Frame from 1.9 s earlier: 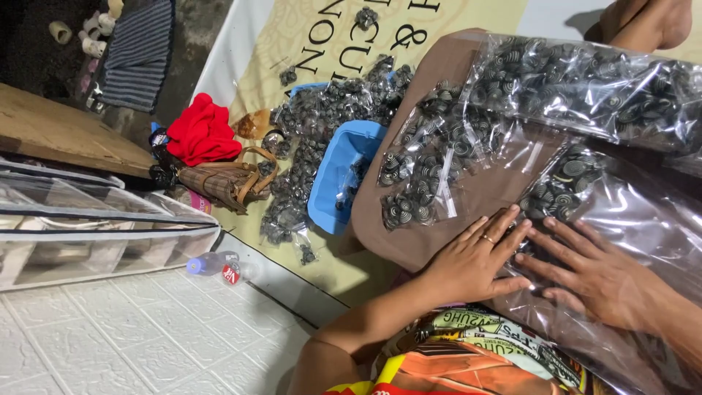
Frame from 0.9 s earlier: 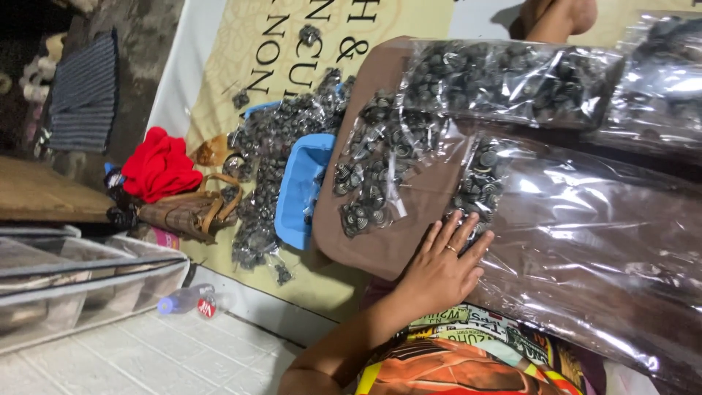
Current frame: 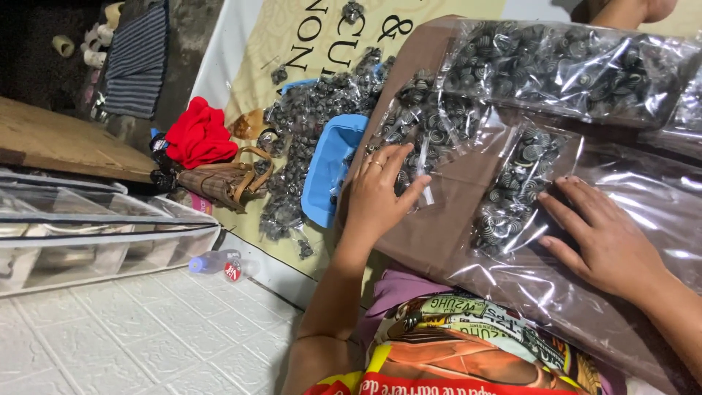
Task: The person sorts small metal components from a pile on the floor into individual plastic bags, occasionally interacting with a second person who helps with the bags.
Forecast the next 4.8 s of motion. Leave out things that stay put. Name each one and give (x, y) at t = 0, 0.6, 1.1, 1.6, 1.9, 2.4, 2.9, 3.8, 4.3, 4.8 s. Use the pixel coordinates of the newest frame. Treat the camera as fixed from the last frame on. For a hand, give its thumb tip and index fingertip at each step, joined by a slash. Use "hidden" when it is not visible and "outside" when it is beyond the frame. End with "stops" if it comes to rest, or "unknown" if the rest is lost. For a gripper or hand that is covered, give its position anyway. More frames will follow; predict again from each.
small packet of dark metal buttons: (397, 184) (406, 192) (605, 201) (591, 202) (583, 195) (581, 196) (604, 193) (586, 203) (588, 202) (586, 191)
left hand: (424, 177)/(410, 146) (400, 179)/(410, 167) (595, 176)/(611, 169) (594, 187)/(602, 177) (573, 155)/(550, 79) (564, 151)/(540, 80) (588, 187)/(593, 177) (591, 184)/(601, 173) (589, 188)/(610, 170) (580, 168)/(596, 161)
right hand: (544, 243)/(543, 196) (553, 243)/(551, 195) (603, 231)/(619, 183) (602, 194)/(606, 185) (608, 189)/(604, 185) (612, 189)/(603, 186) (616, 193)/(623, 180) (616, 187)/(616, 183) (629, 184)/(628, 179) (590, 214)/(613, 178)

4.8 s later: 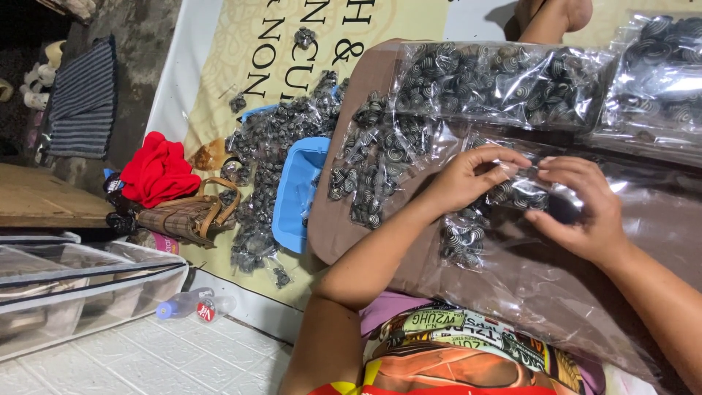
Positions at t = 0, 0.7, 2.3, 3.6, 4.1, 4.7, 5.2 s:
large clear plastic bag, partly filled: (576, 250) (576, 250) (576, 250) (597, 255) (614, 256) (588, 250) (578, 240)
small packet of dark metal buttons: (521, 193) (528, 184) (538, 173) hidden hidden (579, 252) (552, 245)
left hand: (515, 172)/(527, 164) (519, 177)/(527, 164) (517, 181)/(514, 122) outside outside/(700, 259) (553, 258)/(568, 215) (458, 289)/(450, 220)
right hand: (529, 212)/(543, 178) (549, 203)/(548, 170) (559, 177)/(565, 163) unknown

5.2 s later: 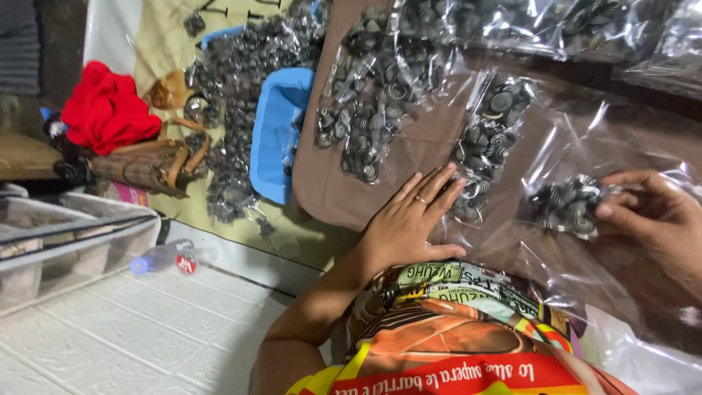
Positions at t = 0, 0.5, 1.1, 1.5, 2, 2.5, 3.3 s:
large clear plastic bag, partly filled: (587, 197) (574, 203) (564, 212) (569, 215) (568, 212) (569, 216) (573, 219)
small packet of dark metal buttons: (568, 206) (481, 212) (456, 227) (449, 233) (451, 228) (455, 222) (455, 224)
left hand: (465, 255)/(462, 179) (462, 265)/(457, 179) (457, 282)/(453, 181) (460, 280)/(457, 178) (462, 265)/(458, 179) (464, 263)/(461, 182) (463, 258)/(462, 184)
right hand: (599, 211)/(607, 186) (523, 222)/(507, 201) (519, 255)/(471, 250) (477, 234)/(455, 205) (492, 239)/(475, 229) (501, 241)/(471, 214) (485, 228)/(463, 196)

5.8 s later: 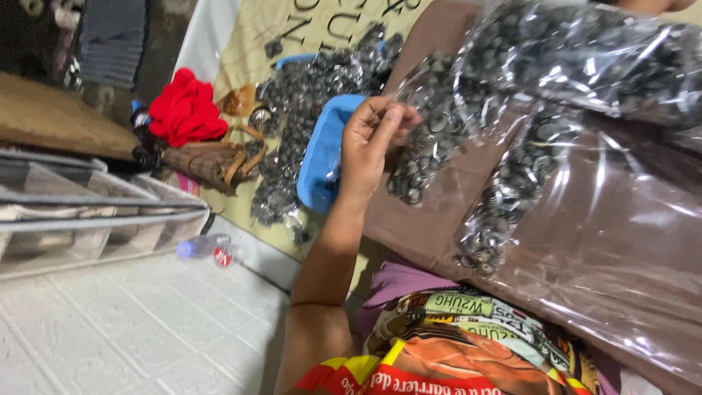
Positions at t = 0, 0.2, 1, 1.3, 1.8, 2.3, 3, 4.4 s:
small packet of dark metal buttons: (408, 129) (498, 149) (594, 218) (596, 210) (580, 222) (586, 207) (583, 210) (613, 190)
left hand: (398, 112)/(402, 108) (507, 121)/(507, 115) (570, 174)/(610, 157) (585, 233)/(628, 153) (582, 217)/(603, 190) (584, 195)/(589, 179) (587, 197)/(594, 184) (584, 205)/(604, 140)

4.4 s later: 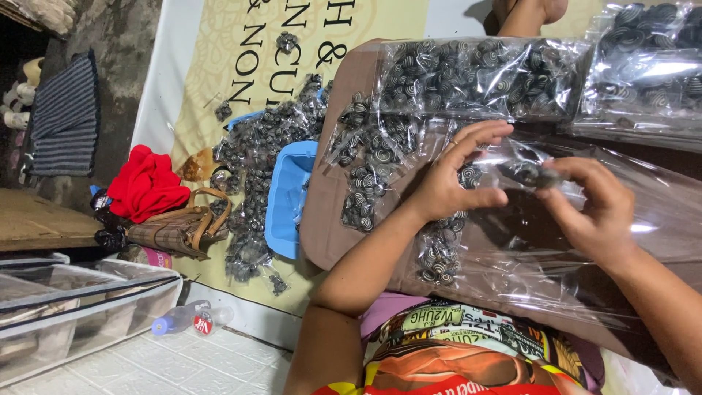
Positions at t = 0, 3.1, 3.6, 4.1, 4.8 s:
large clear plastic bag, partly filled: (559, 244) (556, 224) (570, 228) (557, 226) (559, 230)
small packet of dark metal buttons: (529, 174) hidden (553, 203) (544, 203) (530, 194)
left hand: (502, 192)/(508, 134) (675, 241)/(672, 239) (474, 227)/(475, 184) (463, 247)/(462, 195) (466, 256)/(466, 203)

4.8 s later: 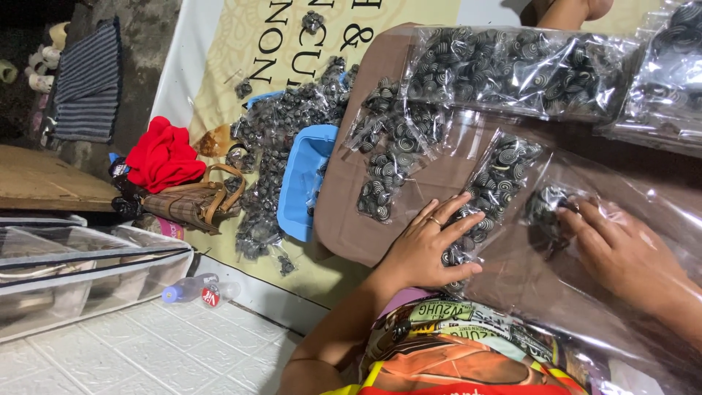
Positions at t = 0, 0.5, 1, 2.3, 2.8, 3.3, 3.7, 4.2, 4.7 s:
large clear plastic bag, partly filled: (581, 252) (579, 248) (576, 250) (594, 261) (583, 259) (555, 258) (540, 268) stops
small packet of dark metal buttons: (551, 208) (546, 187) (551, 178) (566, 171) (521, 174) stops
small packet of dark metal buttons: (401, 144) (401, 144) (401, 144) (401, 144) (401, 144) (401, 144) (401, 144) (383, 153) (447, 176)
left hand: (478, 268)/(483, 213) (478, 267)/(482, 214) (477, 267)/(483, 215) (524, 213)/(519, 147) (516, 213)/(524, 168) (511, 218)/(516, 173) (365, 182)/(351, 154) (397, 159)/(386, 125) (437, 175)/(433, 133)
right hand: (577, 255)/(566, 211) (551, 244)/(552, 204) (547, 236)/(555, 192) (557, 233)/(572, 186) (575, 236)/(575, 181) unknown

